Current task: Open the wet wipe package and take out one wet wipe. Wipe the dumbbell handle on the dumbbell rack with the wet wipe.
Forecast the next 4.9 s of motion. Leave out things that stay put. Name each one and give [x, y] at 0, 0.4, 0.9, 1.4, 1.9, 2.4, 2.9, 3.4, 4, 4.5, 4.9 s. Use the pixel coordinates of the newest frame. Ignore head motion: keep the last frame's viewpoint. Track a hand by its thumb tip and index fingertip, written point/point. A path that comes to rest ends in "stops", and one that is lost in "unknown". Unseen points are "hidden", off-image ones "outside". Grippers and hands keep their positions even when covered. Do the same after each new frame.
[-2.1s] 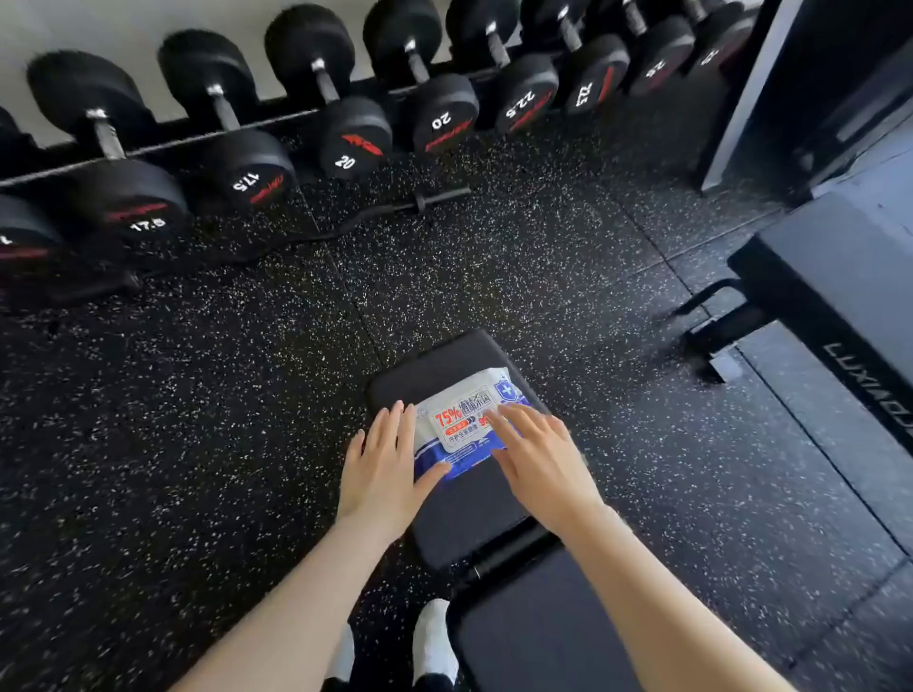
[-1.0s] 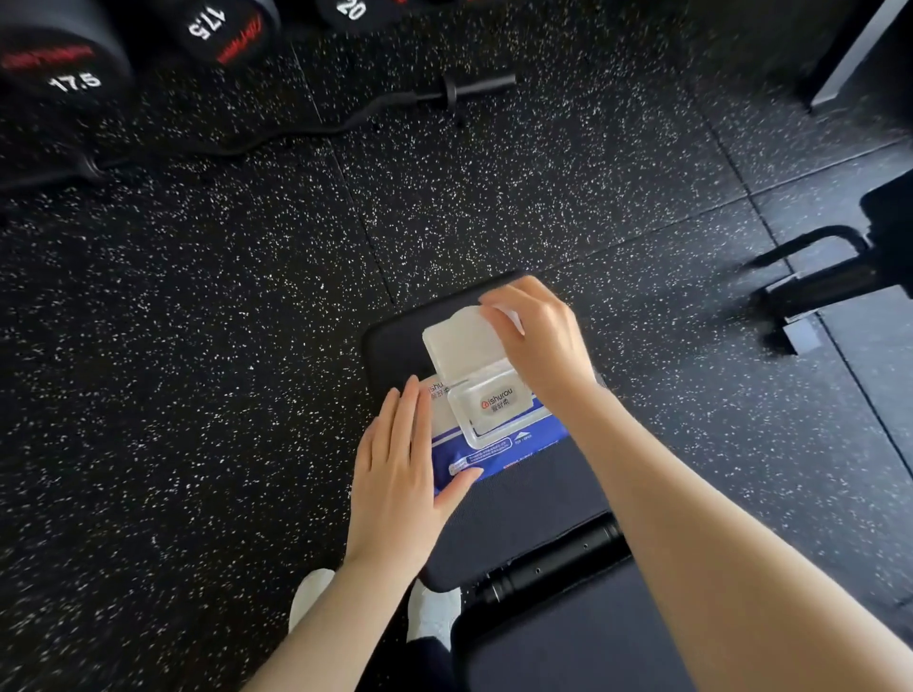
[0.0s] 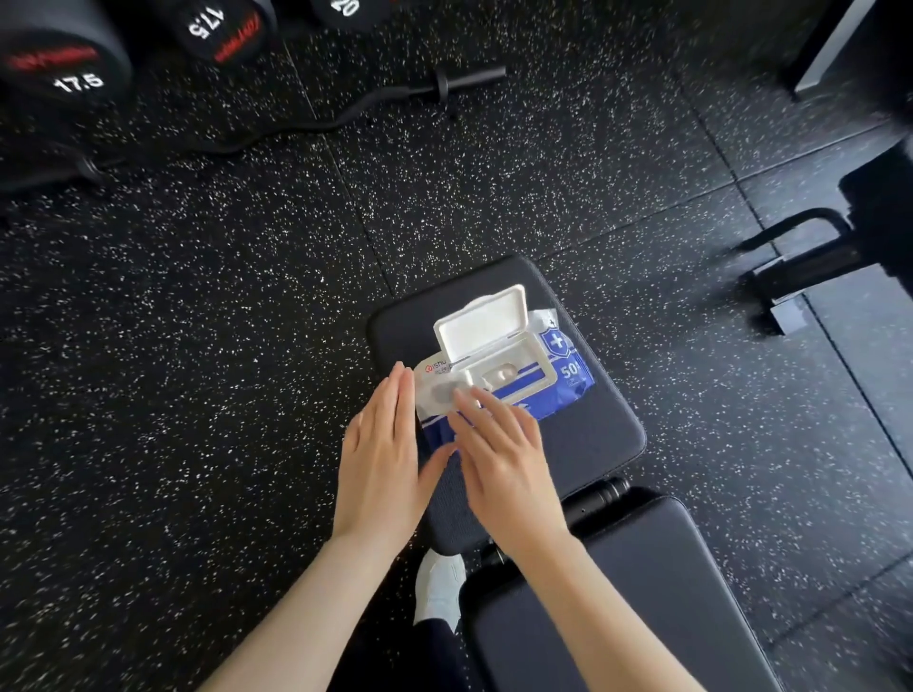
white wet wipe: hidden hidden [498, 364] [591, 374] [604, 412] [606, 424] [605, 436] [595, 423] hidden hidden hidden
left hand: [446, 434]/[397, 372] [453, 447]/[423, 390] [457, 449]/[425, 389] [504, 461]/[479, 378] [534, 428]/[507, 376] [455, 398]/[406, 321] [517, 453]/[491, 393] [518, 378]/[522, 389] unknown
right hand: [469, 443]/[454, 418] [510, 390]/[500, 377] [510, 359]/[507, 366] [634, 368]/[631, 378] [642, 409]/[643, 417] [643, 423]/[645, 431] [641, 430]/[644, 441] [641, 403]/[640, 415] unknown

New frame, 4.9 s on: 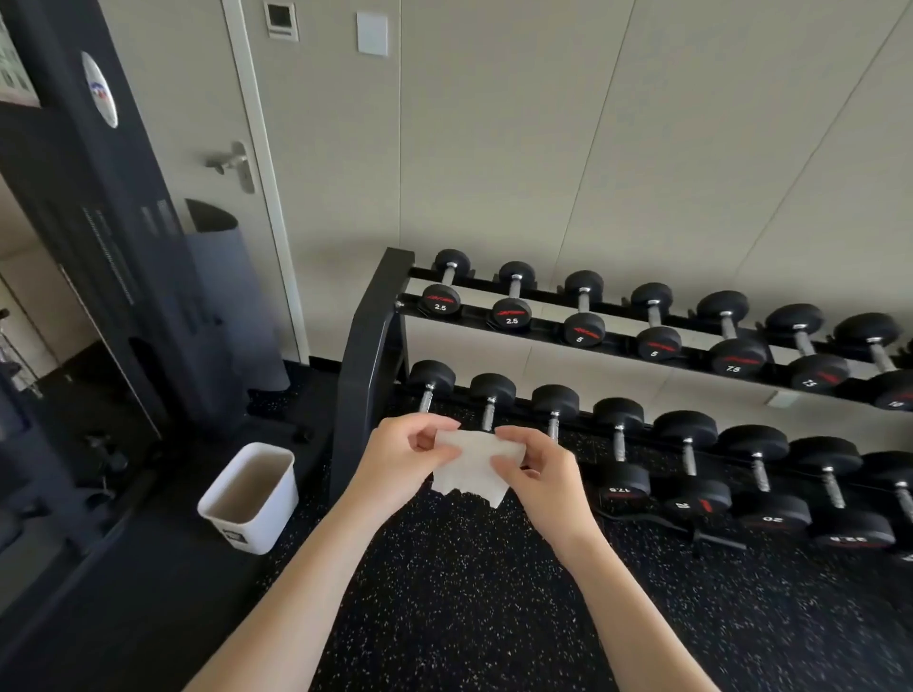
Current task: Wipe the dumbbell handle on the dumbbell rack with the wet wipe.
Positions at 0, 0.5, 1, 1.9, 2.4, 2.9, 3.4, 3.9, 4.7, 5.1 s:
white wet wipe: [474, 465] [477, 347] [478, 293] [461, 266] [452, 273] [453, 271] [447, 292] [455, 278] [450, 281] [446, 287]
left hand: [458, 449]/[463, 427] [458, 331]/[460, 333] [454, 281]/[456, 286] [440, 286]/[438, 289] stops
right hand: [495, 459]/[493, 432] [495, 334]/[495, 337] [492, 282]/[486, 287] [468, 262]/[466, 265] [452, 268]/[452, 270] [454, 268]/[453, 265] [448, 295]/[446, 291] [455, 276]/[454, 271] [455, 278]/[454, 277] [453, 283]/[451, 282]

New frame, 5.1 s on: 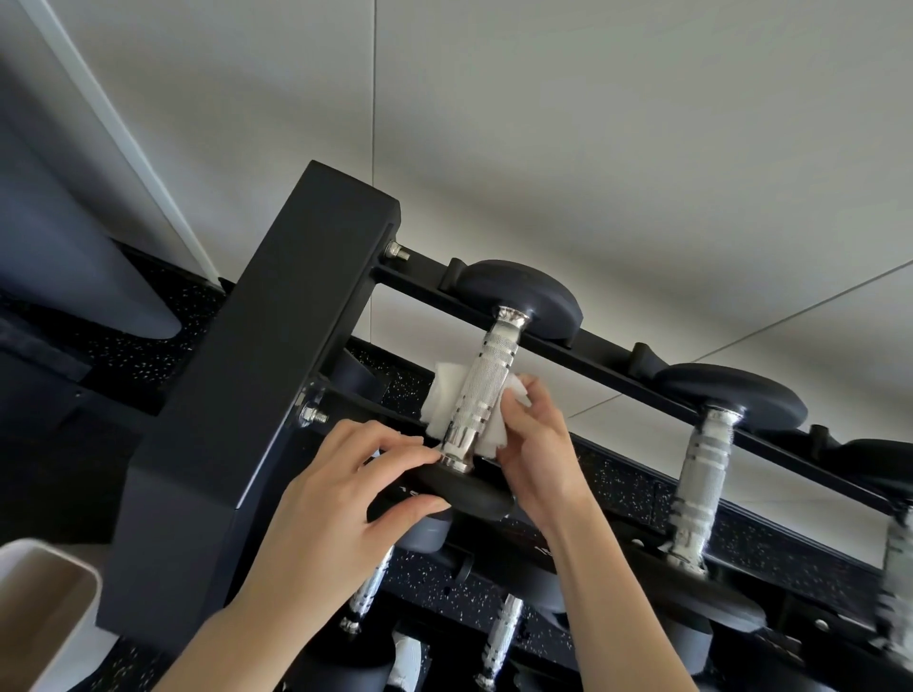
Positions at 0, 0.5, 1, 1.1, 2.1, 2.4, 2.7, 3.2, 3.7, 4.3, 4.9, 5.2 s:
white wet wipe: [474, 404] [478, 454] [435, 436] [437, 430] [486, 337] [475, 388] [456, 438] [754, 531] [746, 460] [718, 444] [716, 568] [714, 556]
left hand: [442, 495]/[441, 452] [439, 495]/[438, 452] [402, 479]/[411, 446] [401, 479]/[410, 449] [399, 471]/[406, 445] [398, 476]/[407, 447] [408, 484]/[408, 449] [646, 543]/[621, 499] [747, 629]/[687, 567] [746, 624]/[687, 572] stops
right hand: [500, 393]/[496, 385] [472, 462]/[469, 454] [432, 435]/[425, 427] [431, 429]/[428, 421] [486, 323]/[485, 323] [463, 361]/[464, 357] [448, 422]/[447, 422] [741, 505]/[741, 494] [750, 441]/[759, 436] [721, 440]/[721, 432] [705, 565]/[718, 564] [706, 562]/[725, 563]

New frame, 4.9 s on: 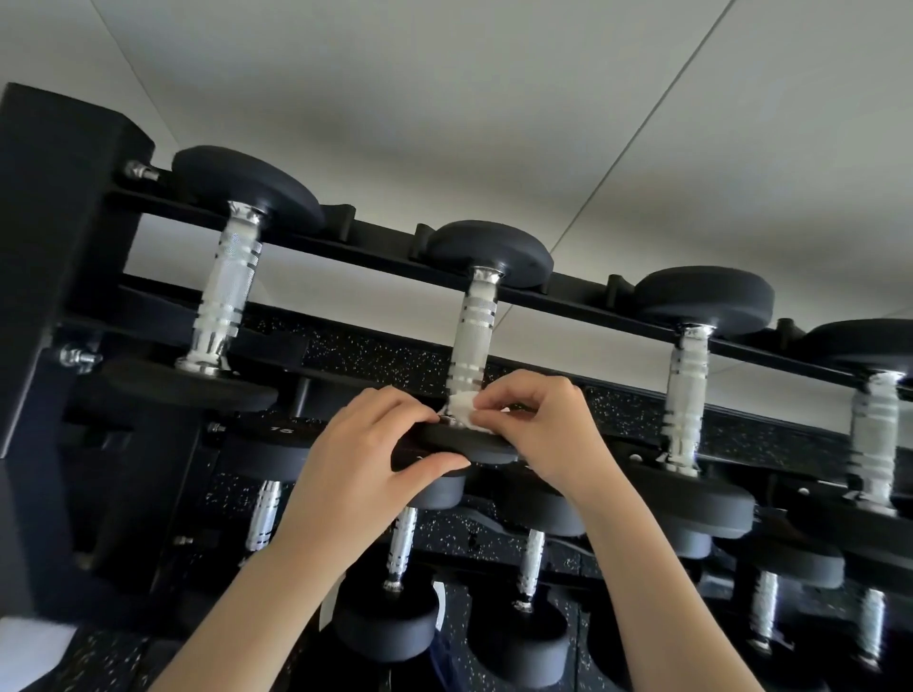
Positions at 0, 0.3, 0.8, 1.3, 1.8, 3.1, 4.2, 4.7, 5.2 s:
white wet wipe: [476, 415] [478, 406] [495, 352] [496, 311] [481, 324] [475, 390] [437, 399] [458, 393] [451, 360]
left hand: [465, 454]/[439, 426] [467, 453]/[441, 428] [462, 452]/[440, 426] [463, 451]/[440, 426] [464, 450]/[441, 425] [460, 449]/[435, 425] [420, 445]/[419, 415] [405, 440]/[413, 415] [404, 440]/[412, 416]
right hand: [471, 416]/[473, 411] [477, 415]/[481, 408] [492, 342]/[497, 338] [499, 299]/[502, 296] [495, 312]/[489, 297] [477, 394]/[479, 383] [440, 402]/[430, 390] [437, 395]/[431, 396] [436, 358]/[443, 351]

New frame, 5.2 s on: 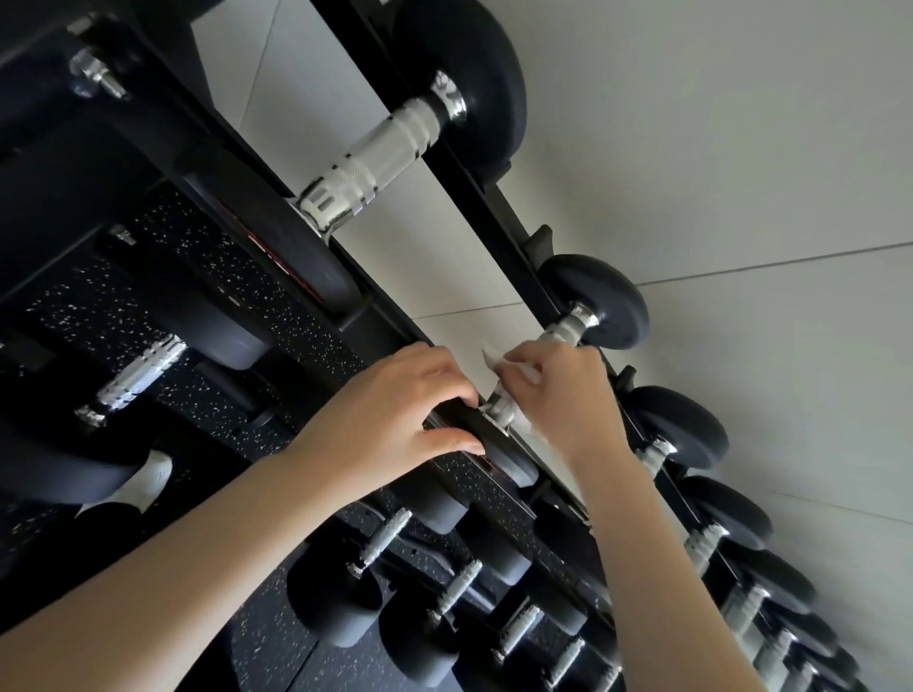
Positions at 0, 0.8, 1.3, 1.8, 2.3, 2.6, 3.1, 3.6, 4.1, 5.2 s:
white wet wipe: [509, 368] [574, 305] [613, 365] [718, 562] [680, 500] [670, 452] [668, 452] [639, 486] [612, 537] [656, 469]
left hand: [488, 440]/[473, 407] [487, 441]/[472, 406] [514, 451]/[486, 407] [655, 583]/[621, 533] [644, 604]/[603, 530] [623, 601]/[604, 531] [620, 600]/[603, 536] [622, 602]/[612, 538] [621, 606]/[601, 541] [621, 604]/[602, 542]
right hand: [501, 360]/[502, 353] [581, 306]/[578, 313] [626, 358]/[624, 363] [726, 560]/[729, 560] [693, 496]/[691, 492] [679, 461]/[673, 455] [667, 464]/[672, 458] [643, 489]/[648, 487] [609, 539]/[615, 538] [656, 469]/[658, 464]

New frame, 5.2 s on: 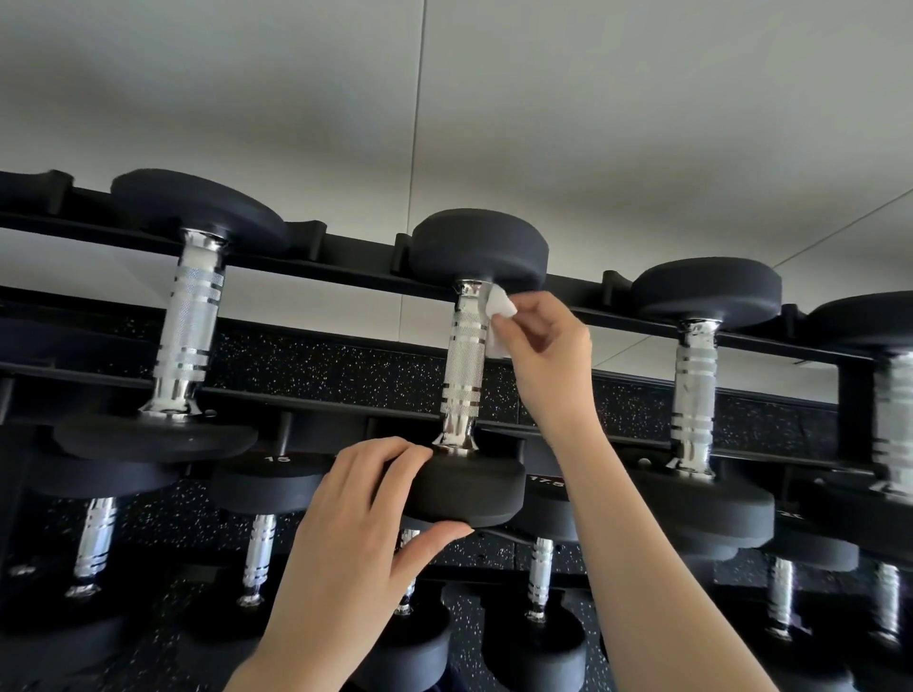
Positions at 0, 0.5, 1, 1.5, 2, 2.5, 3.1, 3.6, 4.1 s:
white wet wipe: [496, 317] [496, 312] [472, 366] [491, 410] [452, 429] [416, 427] [448, 390] [444, 294] [500, 315]
left hand: [463, 517]/[427, 451] [462, 517]/[427, 451] [465, 515]/[427, 450] [465, 512]/[428, 452] [446, 518]/[422, 451] [425, 517]/[404, 447] [421, 516]/[398, 451] [419, 514]/[400, 450] [427, 518]/[405, 450]
right hand: [496, 317]/[495, 310] [494, 318]/[492, 303] [481, 364]/[478, 350] [480, 418]/[482, 402] [462, 441]/[455, 433] [412, 430]/[424, 424] [420, 387]/[433, 376] [438, 292]/[443, 288] [500, 300]/[511, 304]

